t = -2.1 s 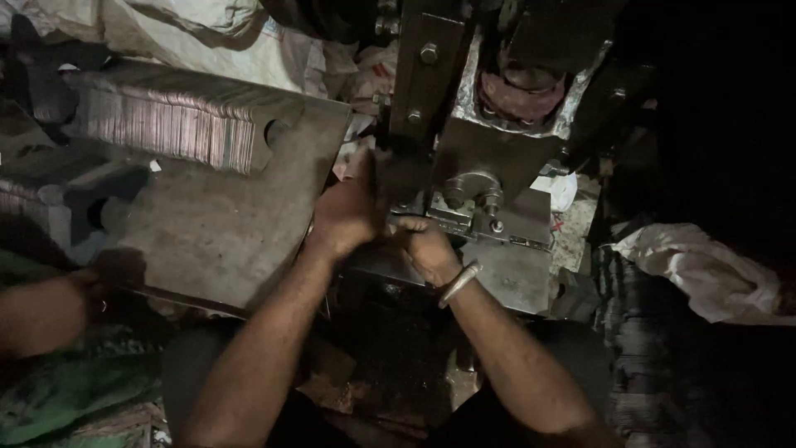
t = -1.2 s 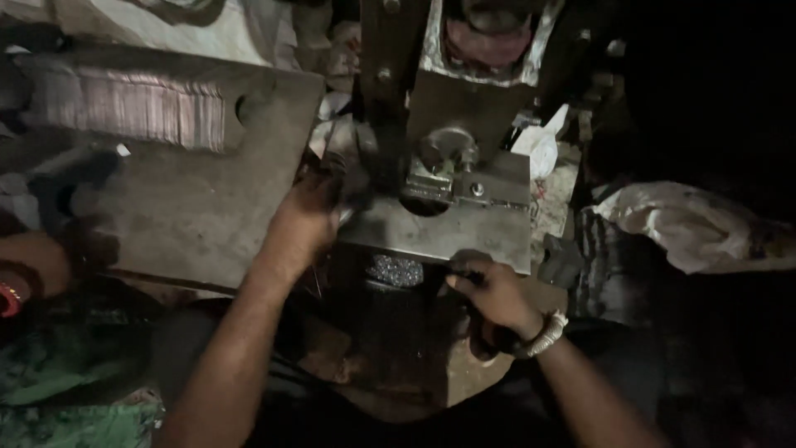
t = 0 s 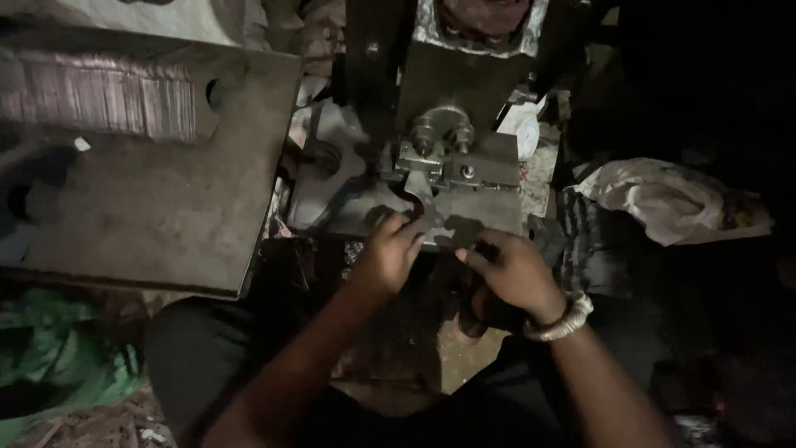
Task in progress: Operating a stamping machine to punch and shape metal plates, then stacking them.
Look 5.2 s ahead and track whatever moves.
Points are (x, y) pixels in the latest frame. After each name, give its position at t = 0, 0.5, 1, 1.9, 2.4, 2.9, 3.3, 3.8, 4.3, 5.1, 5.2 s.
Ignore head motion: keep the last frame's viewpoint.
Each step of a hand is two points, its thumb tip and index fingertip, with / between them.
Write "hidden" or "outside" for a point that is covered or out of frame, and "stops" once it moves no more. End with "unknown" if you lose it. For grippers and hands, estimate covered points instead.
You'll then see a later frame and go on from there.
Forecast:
notched metal plate: (420, 209) (431, 213) (431, 214) (426, 230) (426, 223) (488, 214) (506, 193) stops
notched metal plate: hidden hidden hidden hidden hidden (426, 204) (431, 204) (435, 206) (431, 234) (433, 200) (442, 235)
left hand: (419, 242)/(422, 220) (433, 246)/(431, 225) (434, 246)/(432, 228) (339, 210)/(331, 185) (327, 220)/(335, 183) (425, 248)/(421, 231) (433, 245)/(433, 220) (437, 249)/(434, 229) (346, 209)/(330, 177) (408, 266)/(413, 243) (414, 256)/(419, 225)
right hand: (460, 255)/(473, 241) (460, 231)/(460, 221) (455, 241)/(435, 211) (438, 204)/(430, 217) (435, 202)/(426, 218) (502, 200)/(492, 206) (514, 178)/(520, 177) (465, 235)/(449, 205) (440, 210)/(431, 226) (440, 213)/(440, 225) (448, 220)/(449, 227)

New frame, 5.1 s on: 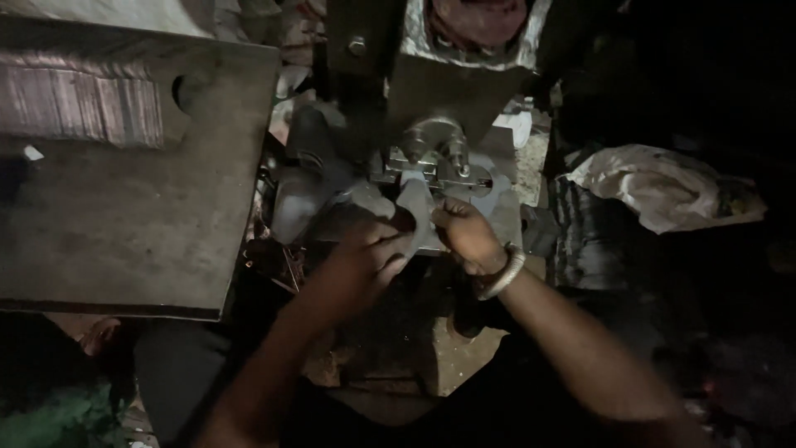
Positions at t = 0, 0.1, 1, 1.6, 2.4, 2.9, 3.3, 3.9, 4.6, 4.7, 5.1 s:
small stack of metal plate blanks: (306, 172) (306, 172) (306, 172) (306, 172) (306, 172) (323, 169) (314, 169) stops
notched metal plate: (427, 199) (437, 236) (504, 184) (504, 184) (504, 184) (504, 184) (504, 184) (504, 184) hidden hidden hidden
notched metal plate: (415, 221) (418, 214) (436, 204) (427, 241) (420, 229) (424, 232) (449, 231) (474, 220) (510, 195) (506, 194) (496, 190)
notched metal plate: hidden hidden hidden hidden hidden hidden hidden (367, 169) (421, 202) (422, 205) (426, 207)
left hand: (401, 268)/(407, 245) (408, 257)/(412, 225) (433, 252)/(433, 220) (368, 227)/(361, 197) (311, 204)/(309, 206) (317, 202)/(302, 156) (313, 206)/(289, 146) (356, 242)/(364, 242) (415, 251)/(423, 233) (426, 242)/(432, 216) (430, 248)/(437, 218)
right hand: (434, 211)/(433, 223) (442, 218)/(443, 225) (483, 213)/(475, 182) (438, 233)/(432, 240) (430, 197)/(418, 208) (434, 209)/(423, 221) (460, 211)/(448, 222) (479, 201)/(466, 210) (514, 185)/(507, 195) (509, 182)/(513, 182) (497, 168)/(519, 158)

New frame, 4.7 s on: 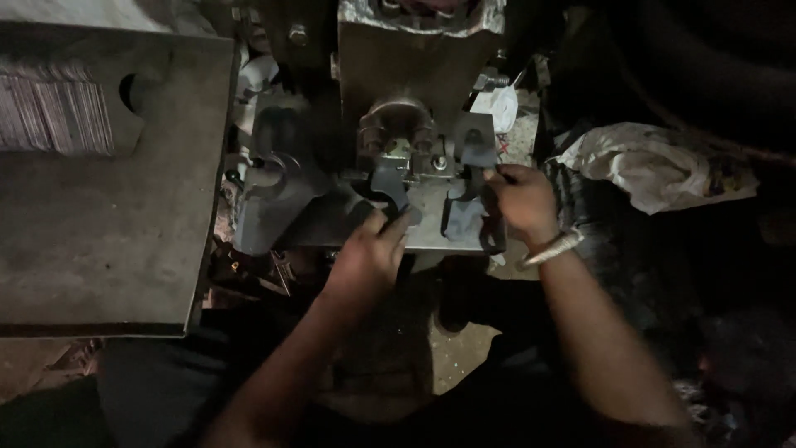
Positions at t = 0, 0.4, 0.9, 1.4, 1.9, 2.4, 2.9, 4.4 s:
notched metal plate: (398, 202) (402, 203) (401, 200) (400, 234) (398, 223) (416, 235) (466, 181) (475, 181)
notched metal plate: hidden hidden hidden hidden hidden (376, 211) (381, 205) (379, 227)
left hand: (404, 240)/(409, 212) (408, 245)/(414, 215) (412, 252)/(403, 217) (304, 219)/(284, 187) (291, 216)/(284, 187) (378, 255)/(378, 233) (394, 247)/(392, 217) (289, 214)/(282, 192)
right hand: (487, 174)/(492, 174) (474, 160)/(496, 149) (414, 235)/(403, 198) (412, 206)/(401, 224) (409, 195)/(398, 207) (429, 212)/(427, 214) (477, 159)/(486, 150) (407, 189)/(394, 207)

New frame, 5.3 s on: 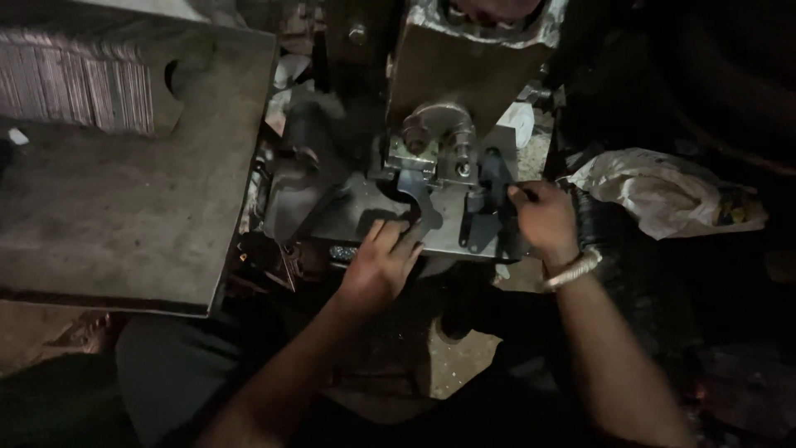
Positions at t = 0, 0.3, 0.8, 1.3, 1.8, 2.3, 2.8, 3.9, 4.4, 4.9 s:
notched metal plate: (423, 209) (424, 206) (413, 206) (410, 239) (405, 235) (410, 234) (481, 195) (490, 196) stops
notched metal plate: hidden hidden hidden hidden hidden (381, 209) (411, 208) (407, 252) (414, 237) (415, 245)
left hand: (420, 251)/(422, 225) (422, 256)/(421, 228) (422, 256)/(419, 230) (316, 207)/(307, 182) (317, 214)/(311, 185) (385, 263)/(382, 245) (414, 254)/(418, 227) (320, 218)/(310, 188) (320, 222)/(314, 197) (390, 277)/(397, 247)
right hand: (510, 188)/(517, 185) (499, 178)/(510, 168) (433, 241)/(416, 214) (424, 218)/(415, 234) (424, 203)/(412, 222) (429, 212)/(423, 220) (496, 178)/(503, 173) (422, 230)/(410, 247) (430, 209)/(416, 223) (429, 219)/(420, 223)

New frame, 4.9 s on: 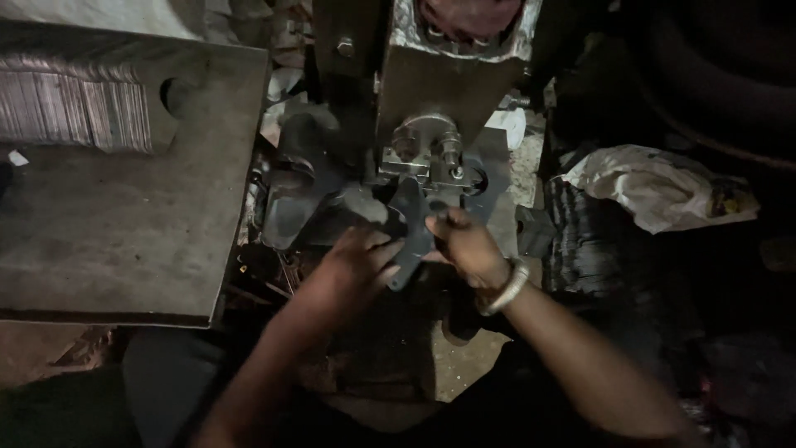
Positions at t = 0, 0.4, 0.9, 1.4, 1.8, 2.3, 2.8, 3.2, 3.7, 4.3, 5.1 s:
notched metal plate: (417, 236) (499, 201) (491, 187) (491, 187) (491, 187) (491, 187) (491, 187) hidden hidden hidden hidden
notched metal plate: (396, 219) (429, 211) (430, 212) (407, 242) (420, 234) (419, 232) (481, 225) (498, 202) (501, 195) stops
notched metal plate: hidden hidden hidden hidden hidden hidden (424, 207) (433, 214) (424, 211) (423, 246) (420, 231)
left hand: (393, 272)/(400, 242) (428, 254)/(425, 230) (424, 255)/(423, 233) (415, 282)/(400, 243) (323, 221)/(310, 194) (326, 211)/(324, 186) (420, 251)/(424, 224) (433, 257)/(433, 231) (428, 259)/(426, 236) (333, 218)/(323, 188) (372, 256)/(380, 224)
right hand: (431, 215)/(422, 219) (514, 189)/(519, 186) (500, 187)/(507, 173) (427, 262)/(416, 242) (430, 205)/(417, 226) (432, 202)/(420, 223) (494, 211)/(500, 208) (509, 178)/(520, 173) (441, 257)/(426, 220) (437, 219)/(429, 242) (433, 207)/(423, 219)

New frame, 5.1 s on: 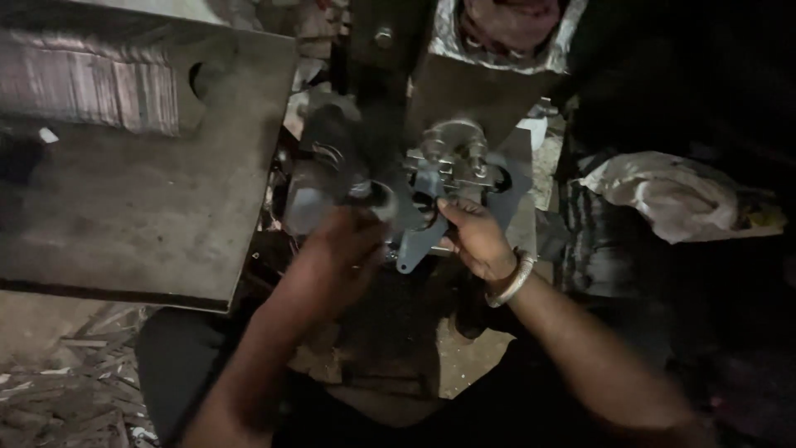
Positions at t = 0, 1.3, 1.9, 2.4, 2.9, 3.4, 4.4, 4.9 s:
notched metal plate: (428, 221) (514, 187) (514, 187) (514, 187) (514, 187) hidden hidden hidden
notched metal plate: (388, 205) (432, 204) (428, 229) (422, 227) (460, 232) (500, 198) (518, 197) (529, 197)
notched metal plate: hidden hidden hidden hidden (427, 206) (437, 209) (454, 233) (435, 237)
left hand: (378, 248)/(388, 215) (430, 250)/(429, 227) (333, 211)/(326, 181) (326, 213)/(329, 185) (392, 255)/(424, 238) (428, 250)/(428, 232) (369, 259)/(356, 224) (337, 227)/(339, 200)
right hand: (442, 198)/(432, 210) (452, 244)/(430, 216) (438, 205)/(428, 229) (441, 197)/(429, 215) (476, 214)/(470, 222) (516, 171)/(522, 168) (497, 233)/(492, 221) (450, 207)/(441, 222)

